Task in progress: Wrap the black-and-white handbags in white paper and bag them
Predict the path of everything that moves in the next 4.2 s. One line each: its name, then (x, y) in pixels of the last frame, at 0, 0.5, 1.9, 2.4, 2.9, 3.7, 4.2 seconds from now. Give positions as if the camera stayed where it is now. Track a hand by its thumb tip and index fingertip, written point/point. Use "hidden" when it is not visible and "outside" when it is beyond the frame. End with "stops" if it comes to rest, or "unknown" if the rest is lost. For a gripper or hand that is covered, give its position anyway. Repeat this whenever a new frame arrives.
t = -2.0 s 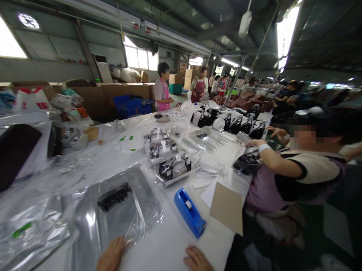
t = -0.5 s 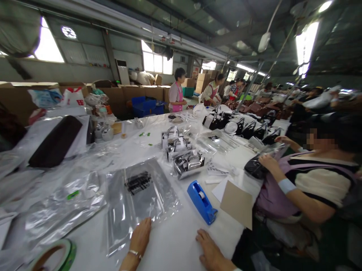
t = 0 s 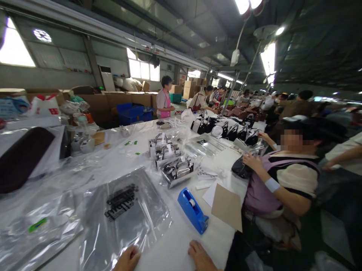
black-and-white handbag: hidden hidden hidden hidden hidden (207, 195) (169, 256)
right hand: outside/(187, 253) outside/(188, 252) (190, 255)/(185, 252) (190, 261)/(186, 256) (196, 263)/(188, 250) (224, 201)/(223, 198) (204, 241)/(191, 234)

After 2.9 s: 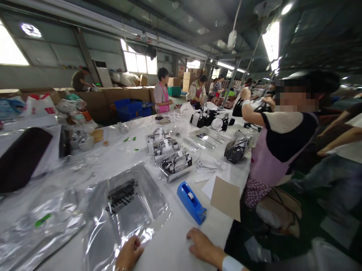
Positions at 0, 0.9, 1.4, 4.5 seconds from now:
black-and-white handbag: hidden (205, 191) (171, 249) (163, 255)
left hand: (139, 249)/(138, 249) (138, 247)/(138, 250) (136, 237)/(139, 244) (118, 258)/(121, 241)
right hand: (194, 252)/(186, 240) (217, 197)/(214, 195) (194, 238)/(181, 231) (164, 255)/(164, 250)

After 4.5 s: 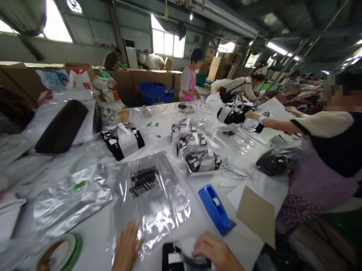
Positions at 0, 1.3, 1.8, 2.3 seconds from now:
black-and-white handbag: (187, 257) (153, 142) (153, 141) (155, 140)
right hand: (197, 270)/(195, 262) (153, 121)/(155, 120) (154, 131)/(158, 130) (173, 181)/(180, 175)

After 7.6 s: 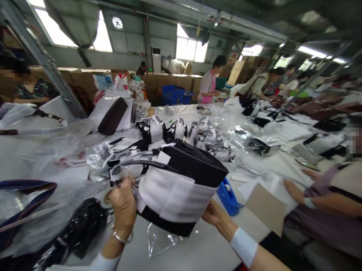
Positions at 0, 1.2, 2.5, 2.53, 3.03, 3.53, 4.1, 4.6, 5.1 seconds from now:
black-and-white handbag: (178, 188) (203, 227) (201, 235) (201, 236) (205, 249) stops
white and brown cardboard sheet: outside outside outside outside outside outside (221, 226) (222, 235) (239, 226)
left hand: (130, 177)/(133, 187) (169, 236)/(168, 223) outside outside outside (93, 267)/(92, 260) (190, 230)/(186, 227) (197, 213)/(196, 213) (212, 205)/(209, 209)
right hand: (203, 190)/(194, 190) (207, 197)/(206, 199) (195, 208)/(194, 198) (195, 209)/(194, 199) (191, 229)/(187, 218) (164, 263)/(158, 248) (232, 214)/(236, 222) (235, 232)/(218, 222) (245, 225)/(239, 227)

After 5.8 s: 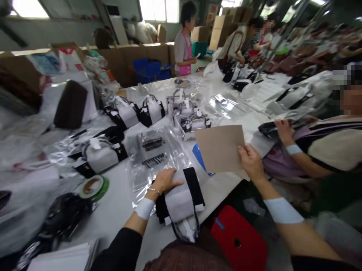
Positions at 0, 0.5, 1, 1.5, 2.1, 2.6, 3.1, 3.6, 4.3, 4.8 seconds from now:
black-and-white handbag: (179, 197) (186, 225) (182, 214) (177, 218) (177, 209) (178, 209) (177, 208) (180, 205) stops
white and brown cardboard sheet: (221, 149) (168, 186) (154, 203) (157, 194) (125, 250) stops
white and brown cardboard sheet: (61, 259) (61, 259) (61, 259) (61, 259) outside outside outside outside outside outside
left hand: (182, 184)/(177, 174) (190, 248)/(189, 216) (184, 220)/(180, 196) (161, 220)/(155, 203) outside outside outside outside outside outside
right hand: (239, 147)/(237, 145) (171, 168)/(170, 171) (176, 190)/(178, 191) (176, 184)/(176, 186) (164, 193)/(164, 187) (161, 212)/(159, 204) (158, 220)/(156, 211) (118, 264)/(119, 257) outside outside

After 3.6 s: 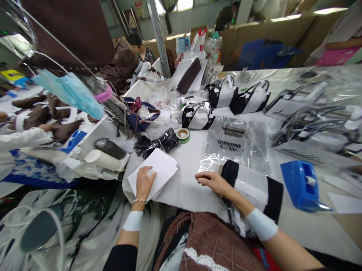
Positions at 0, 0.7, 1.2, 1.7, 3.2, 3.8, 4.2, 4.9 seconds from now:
black-and-white handbag: (251, 193) (251, 193) (251, 193) (251, 193) (243, 182) (241, 184) (242, 180) (242, 180)
white and brown cardboard sheet: (152, 173) (151, 174) (153, 180) (166, 178) (244, 186) (241, 191) (242, 186) (242, 186)
clear plastic bag with black logo: (233, 148) (233, 148) (233, 148) (233, 148) (233, 145) (236, 139) (237, 135) (238, 137)
left hand: (154, 173)/(151, 168) (145, 185)/(133, 182) (143, 192)/(136, 194) (148, 187)/(148, 194) (220, 162)/(216, 161) (225, 118)/(223, 118) (230, 115)/(226, 118) (247, 126)/(246, 119)
right hand: (198, 181)/(195, 178) (169, 182)/(169, 177) (170, 174)/(175, 176) (189, 177)/(192, 180) (239, 174)/(240, 166) (236, 176)/(237, 167) (251, 149)/(255, 137) (261, 137)/(262, 141)

